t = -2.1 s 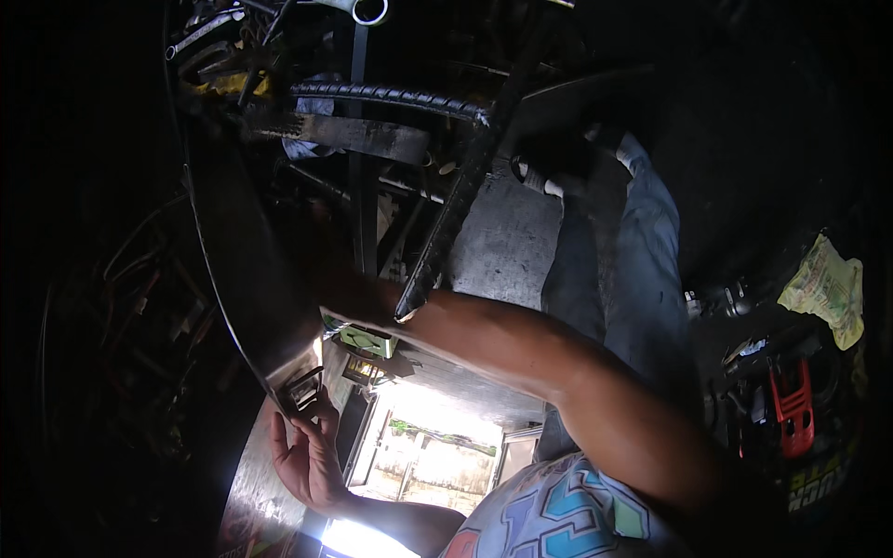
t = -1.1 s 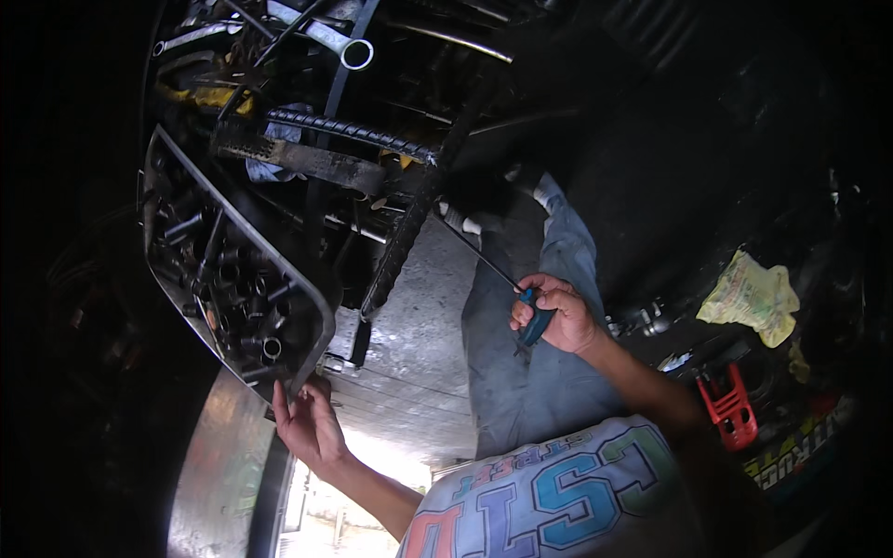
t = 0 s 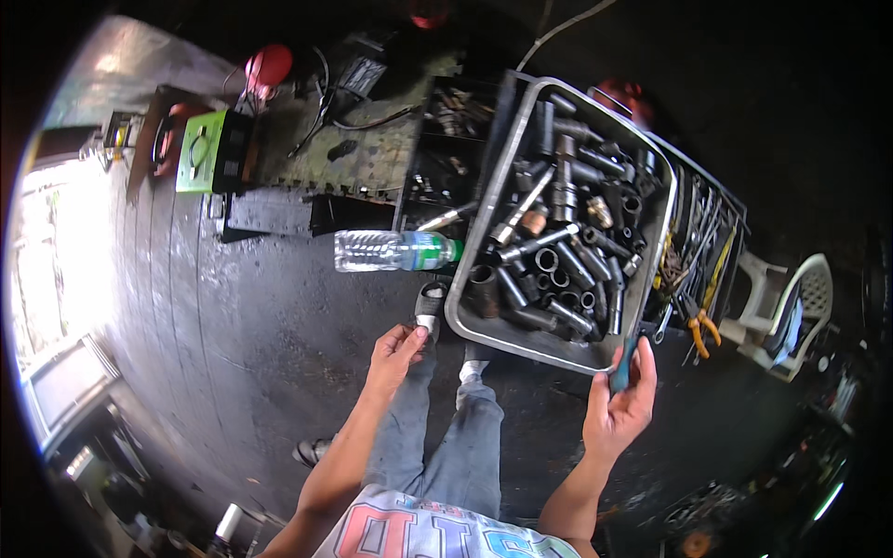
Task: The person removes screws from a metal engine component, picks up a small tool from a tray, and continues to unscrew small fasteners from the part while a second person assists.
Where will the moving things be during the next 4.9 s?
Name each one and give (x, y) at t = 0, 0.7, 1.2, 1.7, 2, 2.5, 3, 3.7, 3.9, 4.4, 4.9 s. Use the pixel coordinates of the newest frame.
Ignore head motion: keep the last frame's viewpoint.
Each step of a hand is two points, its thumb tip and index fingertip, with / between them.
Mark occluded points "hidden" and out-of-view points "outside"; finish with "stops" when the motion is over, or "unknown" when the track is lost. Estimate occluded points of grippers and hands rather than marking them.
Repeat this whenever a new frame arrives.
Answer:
teal T-handle hex wrench: (624, 360) (605, 294) stops
left hand: (419, 330)/(425, 338) (406, 416)/(384, 389) (405, 433)/(382, 401) (418, 432)/(392, 387) (421, 439)/(402, 394) (447, 436)/(429, 389) (458, 424)/(442, 382) (461, 398)/(439, 374) (464, 399)/(441, 379) (474, 397)/(456, 384) (466, 401)/(448, 386)
right hand: (600, 374)/(633, 344) (448, 422)/(452, 396) (463, 457)/(495, 449) (468, 463)/(487, 455) (472, 463)/(490, 455) (479, 455)/(493, 444) (497, 444)/(502, 434) (663, 271)/(673, 262) (670, 275)/(674, 280) (703, 311)/(707, 311) (682, 330)/(689, 325)

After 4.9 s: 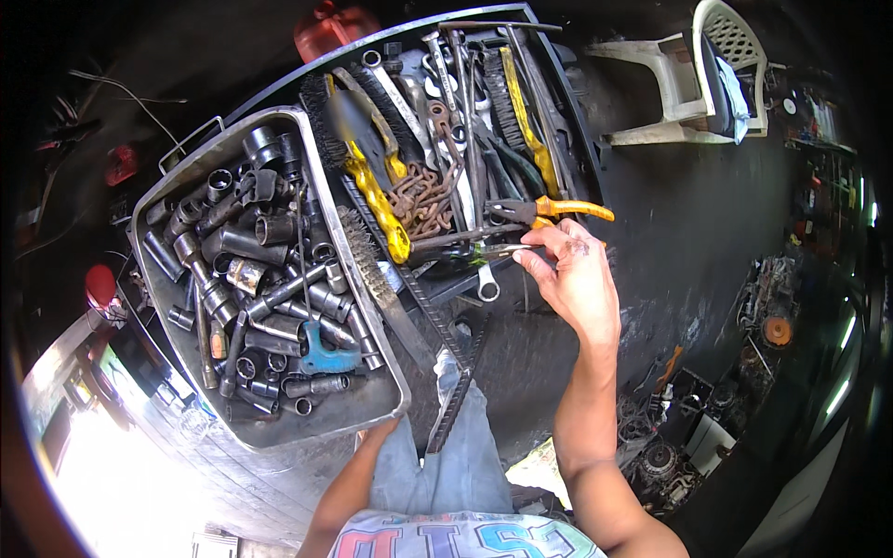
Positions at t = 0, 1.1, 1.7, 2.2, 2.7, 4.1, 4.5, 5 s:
black and green long-nose pliers: (481, 255) (502, 436) (441, 506) (429, 471) (436, 465) (479, 319) (444, 297) (444, 297)
left hand: (409, 414)/(392, 407) (475, 446)/(472, 426) (447, 517)/(436, 510) (442, 490)/(430, 483) (438, 487)/(434, 479) (366, 444)/(344, 407) (376, 455)/(370, 435) (356, 442)/(346, 419)
right hand: (525, 258)/(537, 239) (560, 443)/(556, 439) (468, 514)/(462, 511) (431, 492)/(431, 473) (453, 481)/(443, 461) (483, 355)/(526, 292) (531, 369)/(556, 348) (436, 477)/(432, 485)

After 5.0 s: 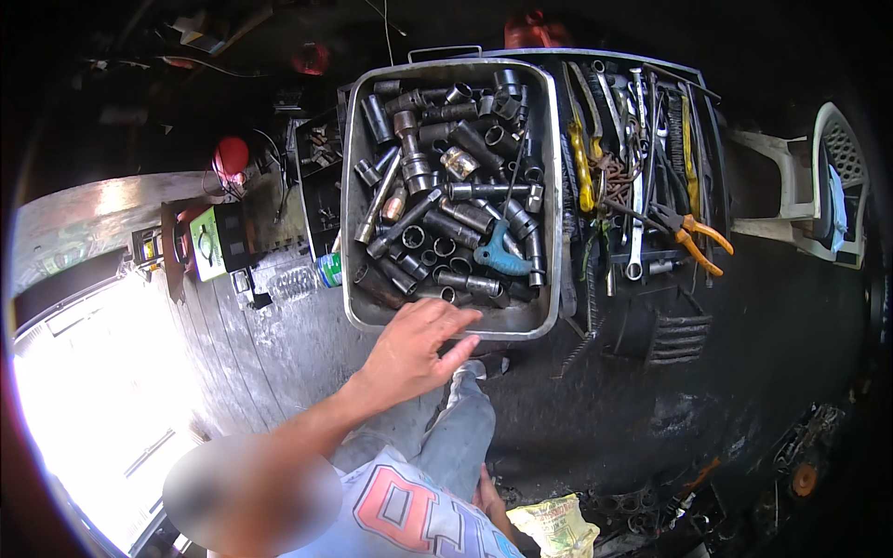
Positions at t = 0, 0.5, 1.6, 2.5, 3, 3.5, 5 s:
small metal hex key: hidden hidden (540, 465) (439, 485) (466, 464) stops
left hand: (473, 344)/(476, 317) (401, 218)/(384, 196) (544, 471)/(541, 451) (473, 459)/(489, 460) (468, 466)/(469, 463) (469, 465)/(470, 462) (469, 478)/(465, 482)
right hand: (476, 465)/(465, 474) (465, 460)/(469, 473) (453, 429)/(472, 419) (439, 484)/(436, 481) (464, 464)/(470, 460) stops

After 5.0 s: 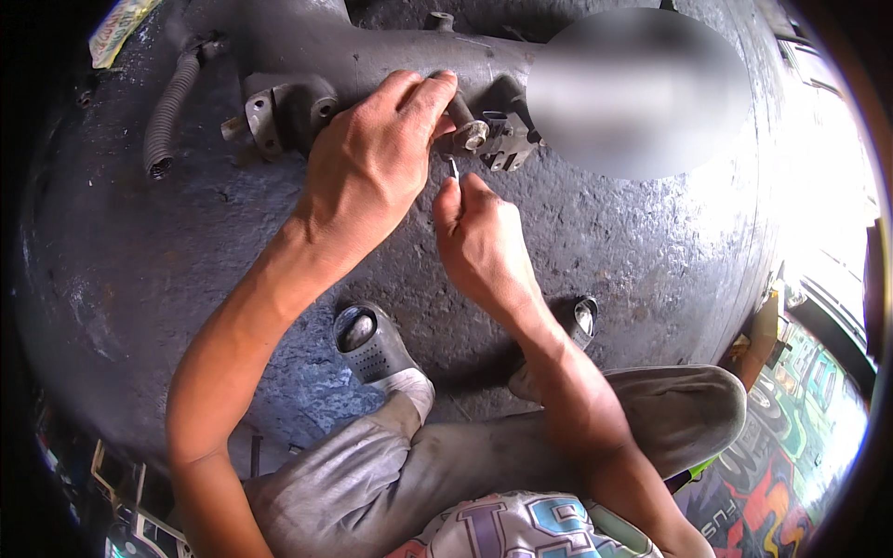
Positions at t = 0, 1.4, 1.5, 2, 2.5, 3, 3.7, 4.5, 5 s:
left hand: (432, 117)/(450, 80) (406, 103)/(410, 95) (398, 102)/(399, 98) (410, 99)/(430, 71) (404, 126)/(407, 90) (410, 95)/(415, 70) (417, 88)/(420, 60) unknown
right hand: (446, 183)/(458, 211) (426, 174)/(432, 176) (426, 178)/(433, 173) (579, 209)/(577, 201) (693, 253)/(701, 242) (711, 170)/(715, 160) (683, 175)/(693, 160) (688, 193)/(696, 180) (700, 212)/(702, 195)

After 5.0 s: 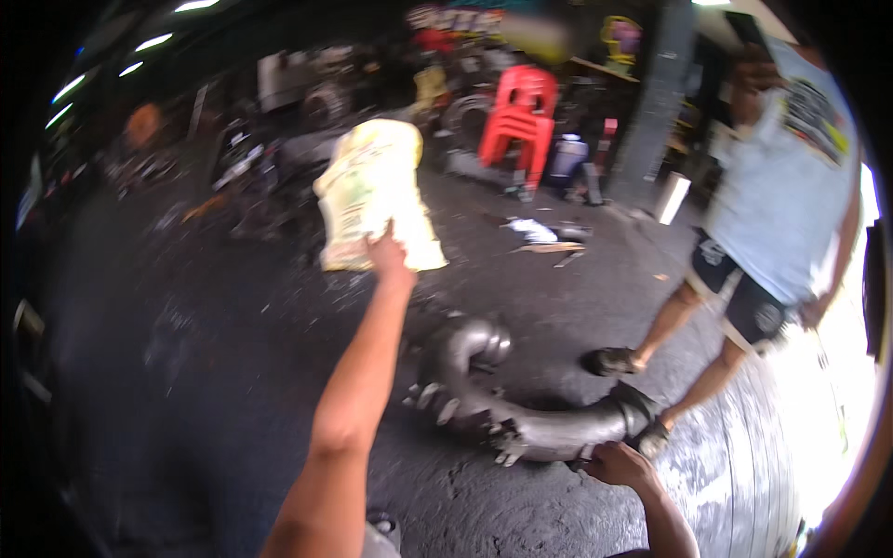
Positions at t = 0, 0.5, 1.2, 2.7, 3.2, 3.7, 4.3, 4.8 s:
black smartphone: (748, 39) (748, 39) (748, 39) (748, 39) (748, 39) (748, 39) (748, 39) (809, 396)
left hand: (369, 227)/(370, 229) (385, 255)/(364, 257) (379, 264)/(361, 267) (438, 265)/(422, 251) (411, 289)/(385, 271) (403, 324)/(398, 298) (615, 332)/(603, 258) (774, 451)/(791, 355)
right hand: (584, 466)/(591, 461) (561, 468)/(570, 462) (560, 464)/(569, 461) (591, 489)/(595, 485) (579, 484)/(589, 477) (576, 485)/(583, 475) (565, 480)/(575, 481) (570, 485)/(574, 484)

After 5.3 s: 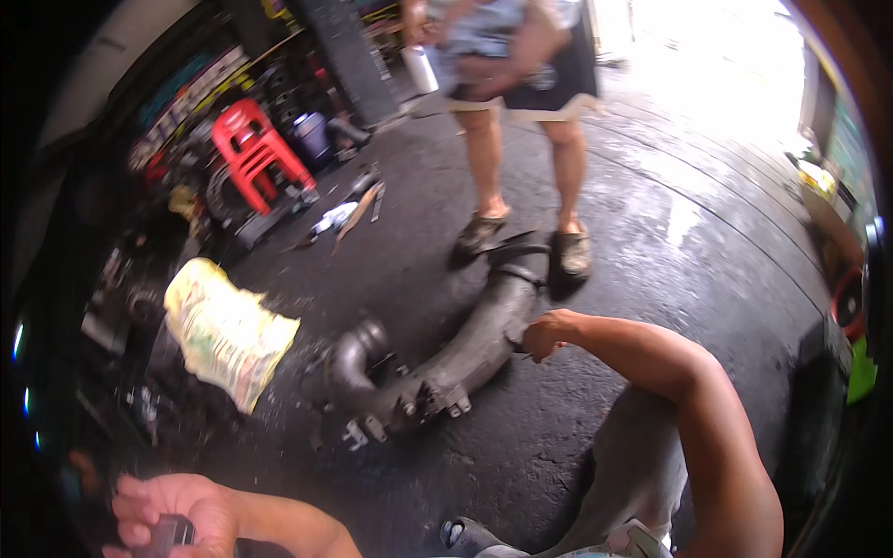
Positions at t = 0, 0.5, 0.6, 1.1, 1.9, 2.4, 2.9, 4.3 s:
black smartphone: (167, 537) outside outside hidden hidden hidden hidden hidden

